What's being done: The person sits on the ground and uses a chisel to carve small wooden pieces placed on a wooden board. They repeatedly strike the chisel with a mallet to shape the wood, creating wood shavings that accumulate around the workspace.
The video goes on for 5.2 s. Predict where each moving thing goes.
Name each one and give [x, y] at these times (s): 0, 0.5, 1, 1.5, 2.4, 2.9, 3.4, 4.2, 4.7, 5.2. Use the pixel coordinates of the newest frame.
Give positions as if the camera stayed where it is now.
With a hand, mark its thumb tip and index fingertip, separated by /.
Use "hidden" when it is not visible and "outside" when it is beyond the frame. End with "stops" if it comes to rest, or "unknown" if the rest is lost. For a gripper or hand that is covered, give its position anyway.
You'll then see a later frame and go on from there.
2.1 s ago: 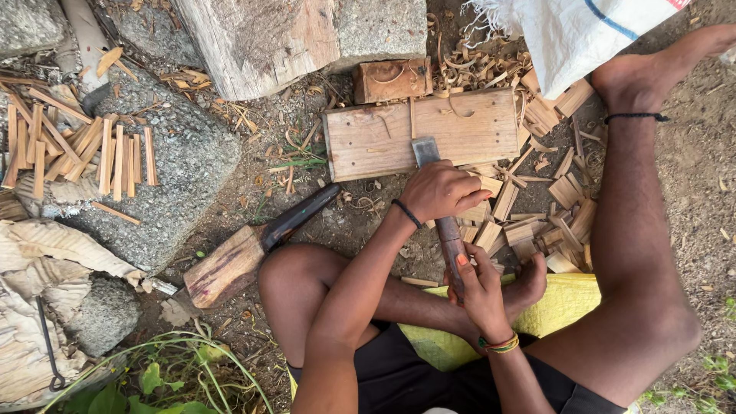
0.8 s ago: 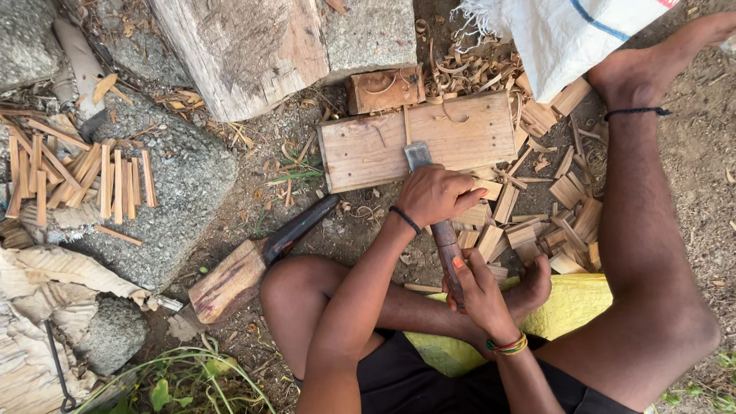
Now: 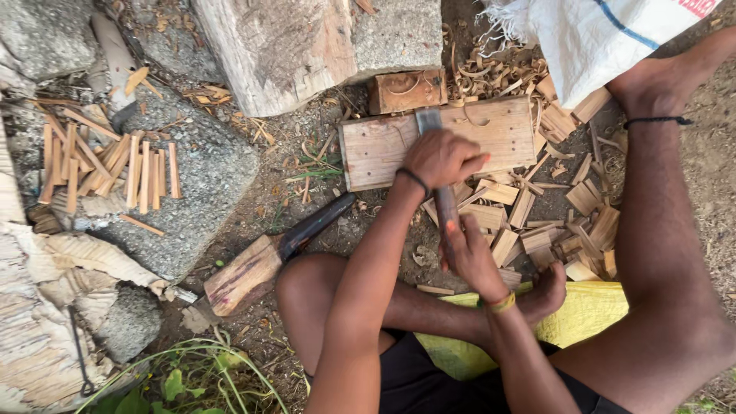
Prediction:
wood-handled chisel: [442, 182] [446, 195] [506, 224] [481, 219] [467, 238] [467, 238] [455, 240] [481, 256] [572, 304] outside
thin wooden strip: [427, 123] [427, 123] [427, 123] [442, 185] [471, 310] [428, 290] [265, 261] hidden hidden hidden
left hand: [488, 165]/[462, 174] [469, 185]/[461, 166] [437, 161]/[413, 137] [429, 182]/[421, 178] [464, 314]/[458, 309] [420, 300]/[411, 294] [253, 299]/[246, 299] [336, 290]/[321, 280] [357, 286]/[340, 276] [486, 255]/[482, 236]
right hand: [451, 228]/[448, 235] [457, 223]/[448, 230] [505, 266]/[496, 266] [474, 256]/[474, 259] [485, 303]/[496, 285] [493, 291]/[507, 280] [429, 281]/[459, 263] [464, 294]/[478, 285] [540, 349]/[556, 338] [674, 399]/[690, 400]

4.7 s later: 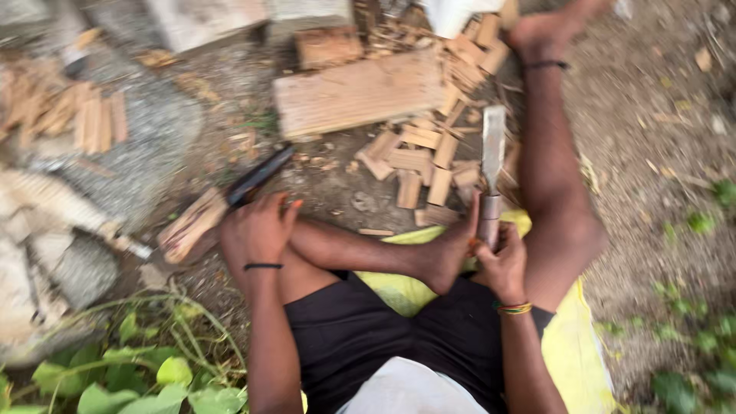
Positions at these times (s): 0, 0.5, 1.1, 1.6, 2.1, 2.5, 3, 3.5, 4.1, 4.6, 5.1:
wood-handled chisel: [492, 189] [650, 223] [659, 211] [621, 191] [614, 197] [617, 198] [599, 193] [577, 188] [567, 183] [557, 169] [445, 145]
thin wooden strip: hidden hidden hidden hidden hidden hidden [427, 135] [371, 158] [352, 108] [335, 62] [341, 60]
left hand: [297, 202]/[282, 196] [412, 159]/[407, 142] [409, 168]/[407, 154] [426, 166]/[417, 146] [454, 128]/[452, 113] [445, 121]/[447, 108] [426, 139]/[428, 122] [368, 150]/[365, 140] [366, 125]/[364, 112] [345, 93]/[350, 81] [347, 95]/[342, 73]
right hand: [475, 240]/[489, 229] [587, 252]/[601, 251] [596, 246]/[611, 245] [564, 230]/[586, 231] [561, 232]/[585, 233] [562, 232]/[587, 237] [550, 230]/[577, 231] [542, 229]/[566, 229] [536, 228]/[562, 231] [528, 216]/[556, 215] [439, 198]/[454, 188]

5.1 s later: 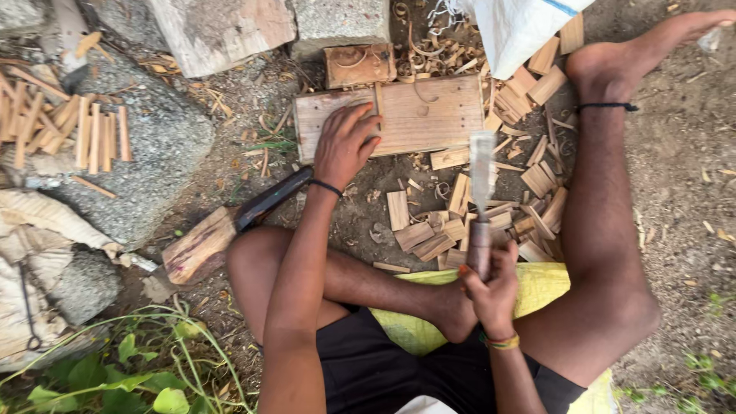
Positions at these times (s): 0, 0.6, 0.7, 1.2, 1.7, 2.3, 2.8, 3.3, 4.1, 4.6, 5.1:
wood-handled chisel: [481, 214] [434, 197] [432, 200] [428, 201] [408, 194] [405, 192] [400, 192] [395, 186] [383, 172] [382, 182] [374, 151]
left hand: [380, 141]/[378, 117] [379, 135]/[367, 104] [378, 132]/[367, 105] [438, 169]/[432, 127] [450, 176]/[431, 178] [444, 171]/[424, 174] [442, 171]/[418, 177] [439, 164]/[415, 173] [428, 155]/[412, 158] [428, 161]/[408, 160] [423, 123]/[410, 125]
right hand: [464, 267]/[482, 257] [430, 247]/[442, 232] [431, 248]/[440, 228] [425, 245]/[443, 215] [420, 240]/[429, 209] [419, 236]/[426, 207] [409, 235]/[418, 205] [400, 228]/[414, 199] [381, 208]/[401, 180] [383, 218]/[398, 187] [372, 188]/[391, 159]

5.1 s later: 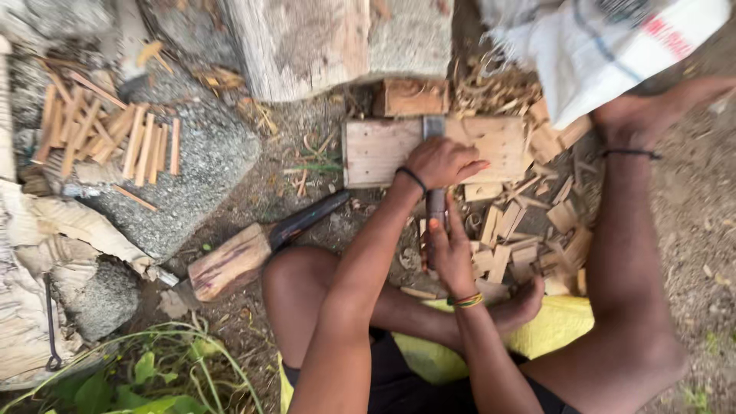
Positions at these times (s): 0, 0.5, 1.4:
wood-handled chisel: [435, 186] [506, 247] [476, 244]
left hand: [490, 166]/[471, 165] [432, 204]/[425, 186] [436, 183]/[425, 163]
right hand: [434, 223]/[451, 196] [499, 289]/[515, 259] [480, 291]/[473, 270]

